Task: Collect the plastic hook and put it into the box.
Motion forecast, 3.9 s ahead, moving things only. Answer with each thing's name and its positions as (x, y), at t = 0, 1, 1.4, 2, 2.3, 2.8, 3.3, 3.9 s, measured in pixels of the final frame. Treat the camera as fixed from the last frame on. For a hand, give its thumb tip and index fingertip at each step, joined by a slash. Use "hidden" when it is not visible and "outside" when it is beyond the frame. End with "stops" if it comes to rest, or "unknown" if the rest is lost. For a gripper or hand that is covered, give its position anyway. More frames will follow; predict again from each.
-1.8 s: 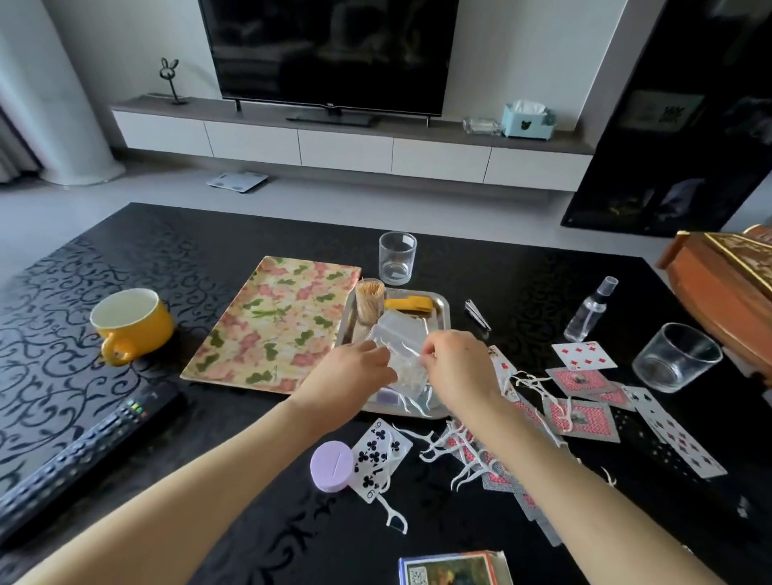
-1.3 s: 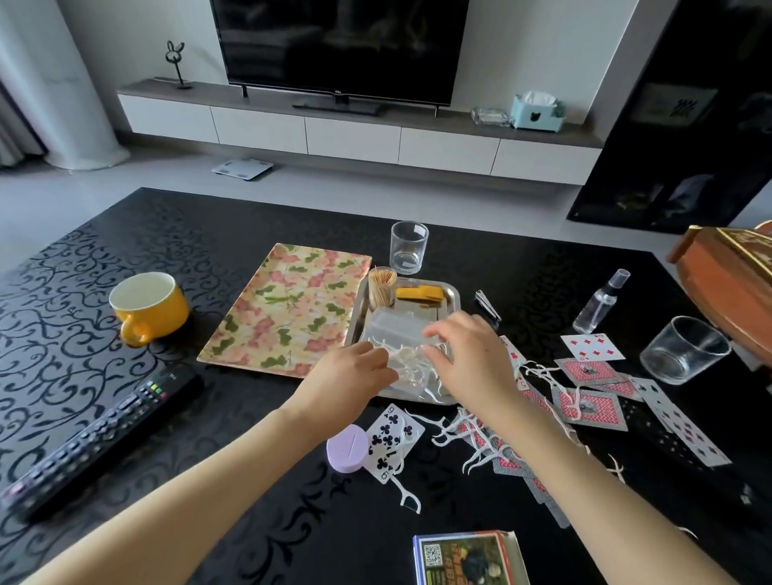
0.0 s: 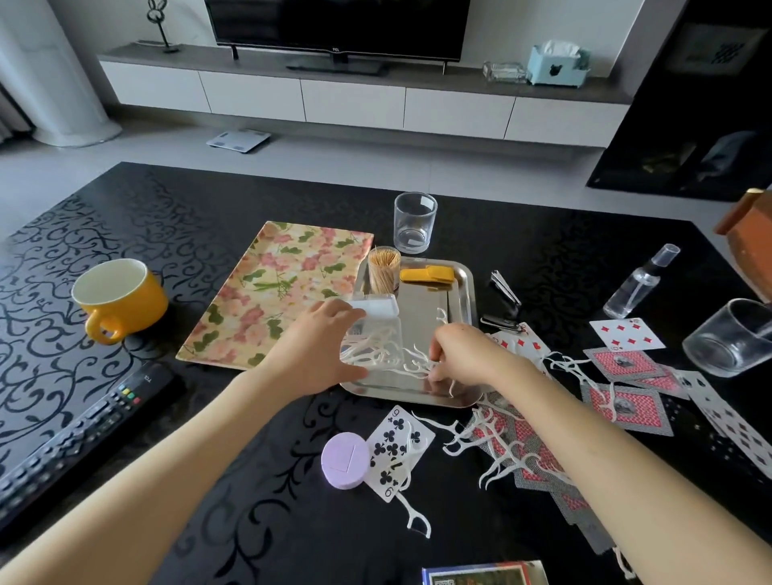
clear plastic box: (372, 335) (402, 350) (395, 341) (363, 316) (350, 318) (358, 323) (411, 349) (400, 347)
small bunch of white floss picks: hidden hidden (410, 379) (410, 379) (388, 373) (389, 363) (442, 316) hidden
left hand: (372, 365)/(369, 299) (406, 373)/(402, 309) (400, 364)/(386, 302) (367, 343)/(350, 282) (357, 345)/(338, 285) (363, 347)/(349, 287) (415, 373)/(406, 313) (391, 373)/(395, 316)
right hand: (429, 374)/(433, 360) (427, 341)/(419, 335) (427, 317)/(420, 304) (433, 360)/(438, 357) (402, 366)/(407, 369) (416, 368)/(415, 376) (452, 325)/(452, 332) (436, 309)/(438, 322)

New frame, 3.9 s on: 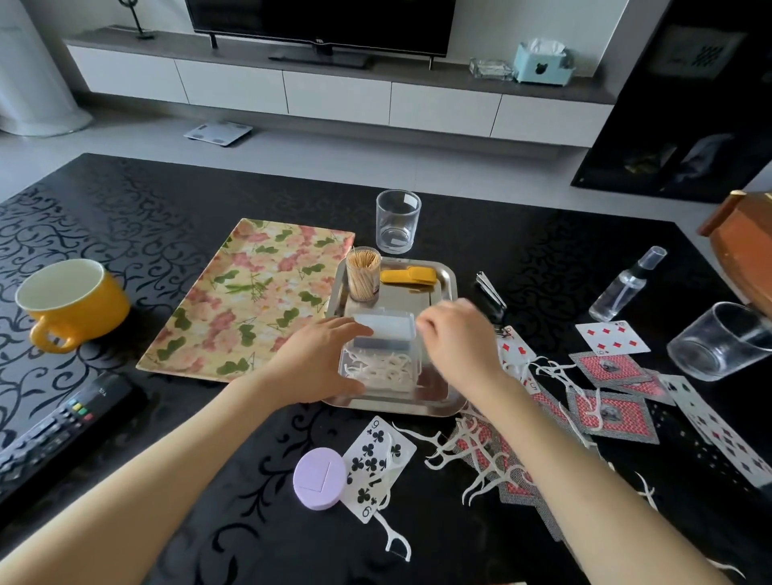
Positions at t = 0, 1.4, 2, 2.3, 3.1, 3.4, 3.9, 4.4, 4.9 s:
white floss pick: (419, 435) (419, 435) (419, 435) (419, 435) (419, 435) (419, 435) (419, 435) (419, 435) (434, 447)
white floss pick: (386, 472) (381, 468) hidden hidden hidden (381, 351) (373, 352) hidden hidden
white floss pick: hidden (444, 454) (449, 462) (451, 418) hidden hidden (419, 343) hidden hidden
left hand: (372, 381)/(376, 321) (389, 461)/(377, 440) (378, 474)/(383, 486) (387, 481)/(394, 488) (363, 335)/(359, 344) (378, 345)/(385, 335) (371, 346)/(383, 336) (386, 374)/(389, 366) (408, 422)/(421, 417)
right hand: (419, 313)/(421, 326) (446, 453)/(422, 419) (457, 452)/(463, 450) (460, 420)/(460, 419) (420, 339)/(429, 345) (390, 363)/(425, 377) (450, 352)/(443, 362) (454, 391)/(434, 368) (488, 490)/(487, 474)

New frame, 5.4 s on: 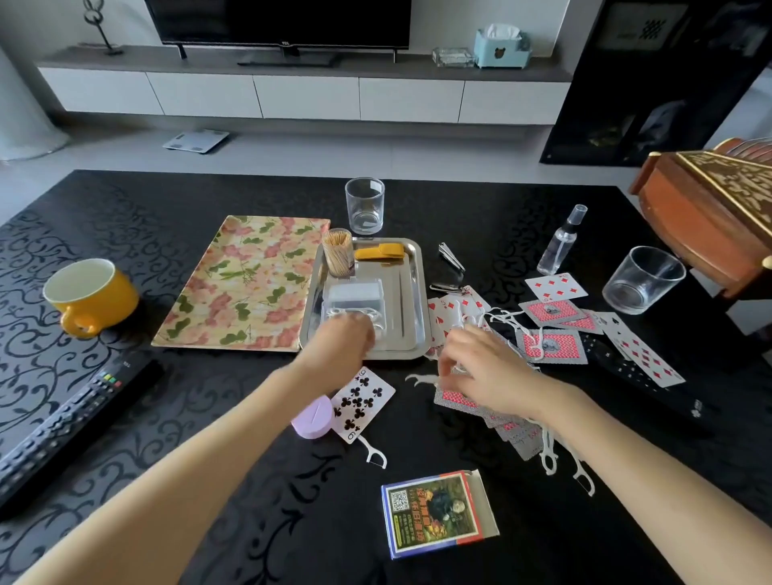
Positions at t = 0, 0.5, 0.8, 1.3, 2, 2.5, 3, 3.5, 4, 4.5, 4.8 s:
white floss pick: (373, 451) (373, 451) (373, 451) (370, 453) (422, 407) hidden hidden hidden hidden hidden hidden
white floss pick: (625, 445) (625, 445) (625, 445) (625, 445) (625, 445) (615, 442) (606, 438) (601, 447) (573, 396) (391, 288) (364, 270)
left hand: (355, 334)/(366, 342) (325, 296)/(335, 304) (318, 304)/(325, 302) (372, 432)/(373, 426) (409, 404)/(407, 407) (530, 377)/(531, 387) (545, 415)/(537, 399) (521, 399)/(535, 404) (505, 373)/(501, 375) (347, 312)/(349, 306) (352, 317)/(359, 307)
right hand: (431, 376)/(438, 371) (372, 294)/(372, 284) (351, 300)/(356, 295) (518, 380)/(514, 374) (521, 421)/(531, 436) (584, 424)/(592, 431) (603, 420)/(612, 422) (607, 457)/(618, 458) (575, 412)/(579, 412) (395, 300)/(398, 298) (369, 286)/(368, 285)

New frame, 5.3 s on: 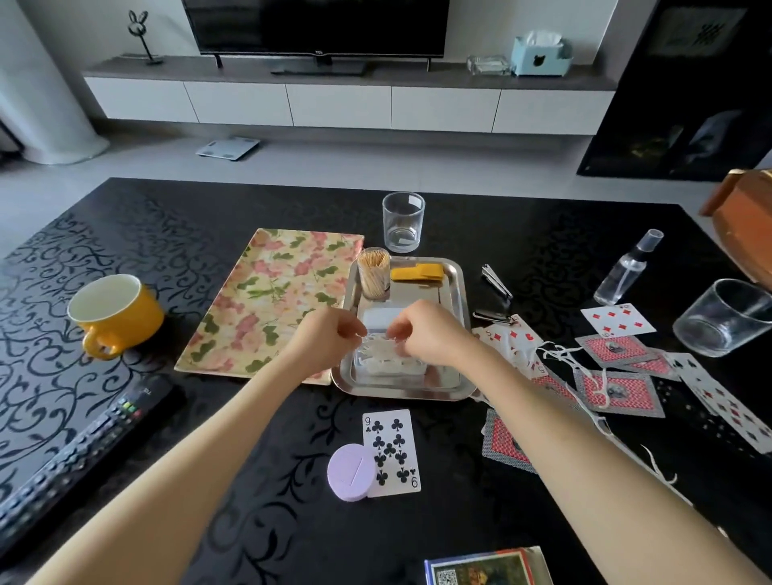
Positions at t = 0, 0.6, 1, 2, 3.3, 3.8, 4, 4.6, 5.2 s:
white floss pick: hidden hidden hidden (550, 360) (545, 295) (386, 310) (383, 334) hidden hidden
white floss pick: hidden hidden hidden hidden (469, 312) (377, 354) hidden hidden hidden
left hand: (353, 335)/(365, 332) (381, 336)/(381, 335) (360, 327)/(374, 328) (509, 363)/(507, 358) (445, 320)/(445, 331) (377, 335)/(375, 340) (381, 356)/(373, 350) (414, 352)/(399, 355) (471, 369)/(470, 363)
right hand: (403, 343)/(385, 330) (411, 341)/(410, 340) (401, 336)/(398, 334) (555, 360)/(558, 354) (537, 303)/(542, 296) (392, 317)/(394, 310) (391, 323)/(388, 323) (423, 319)/(402, 309) (556, 361)/(554, 363)

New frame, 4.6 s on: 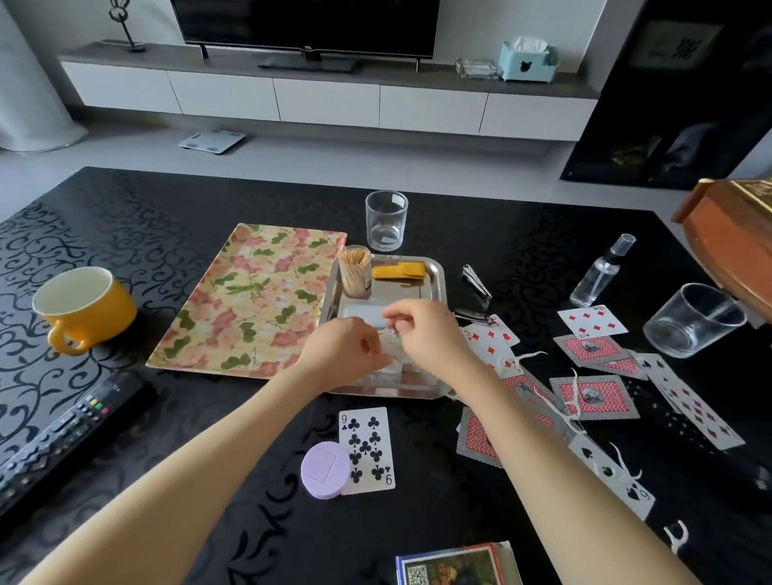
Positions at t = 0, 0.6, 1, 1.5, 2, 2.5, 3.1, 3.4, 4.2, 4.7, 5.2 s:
white floss pick: (470, 405) (470, 405) (470, 405) (476, 339) hidden hidden hidden hidden hidden hidden hidden
small bunch of white floss picks: hidden (513, 373) (503, 367) (529, 389) (559, 414) (558, 415) (557, 400) (500, 379) (372, 331) hidden hidden
left hand: (392, 350)/(377, 353) (448, 367)/(448, 361) (474, 385)/(472, 385) (472, 333)/(474, 329) (475, 364)/(470, 348) (482, 367)/(474, 349) (432, 323)/(422, 318) (379, 329)/(375, 333) (332, 329)/(347, 323) (352, 331)/(363, 328) (359, 339)/(358, 322)
right hand: (401, 317)/(382, 307) (531, 360)/(530, 362) (516, 354)/(508, 347) (538, 381)/(552, 391) (570, 401)/(568, 392) (563, 408)/(569, 408) (560, 401)/(572, 412) (484, 357)/(483, 354) (395, 309)/(387, 317) (386, 329)/(369, 314) (385, 337)/(383, 326)

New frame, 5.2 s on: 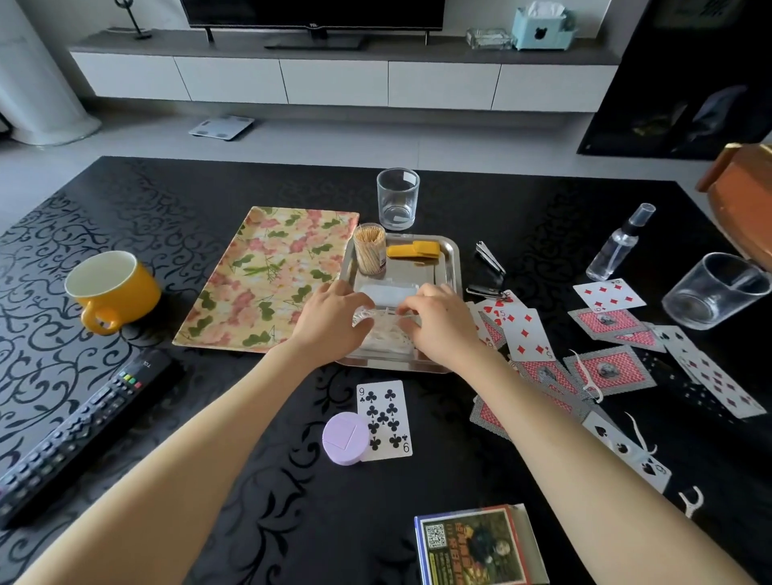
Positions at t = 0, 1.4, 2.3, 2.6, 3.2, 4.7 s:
white floss pick: hidden (679, 528) (665, 451) (661, 427) (648, 416) (540, 319)
left hand: (373, 315)/(373, 299) (624, 502)/(639, 483) (600, 424)/(590, 424) (588, 438)/(588, 433) (563, 419)/(566, 430) (359, 302)/(362, 293)
right hand: (399, 313)/(397, 302) (673, 519)/(681, 513) (637, 452)/(633, 448) (664, 425)/(688, 460) (649, 421)/(678, 441) (557, 338)/(552, 336)

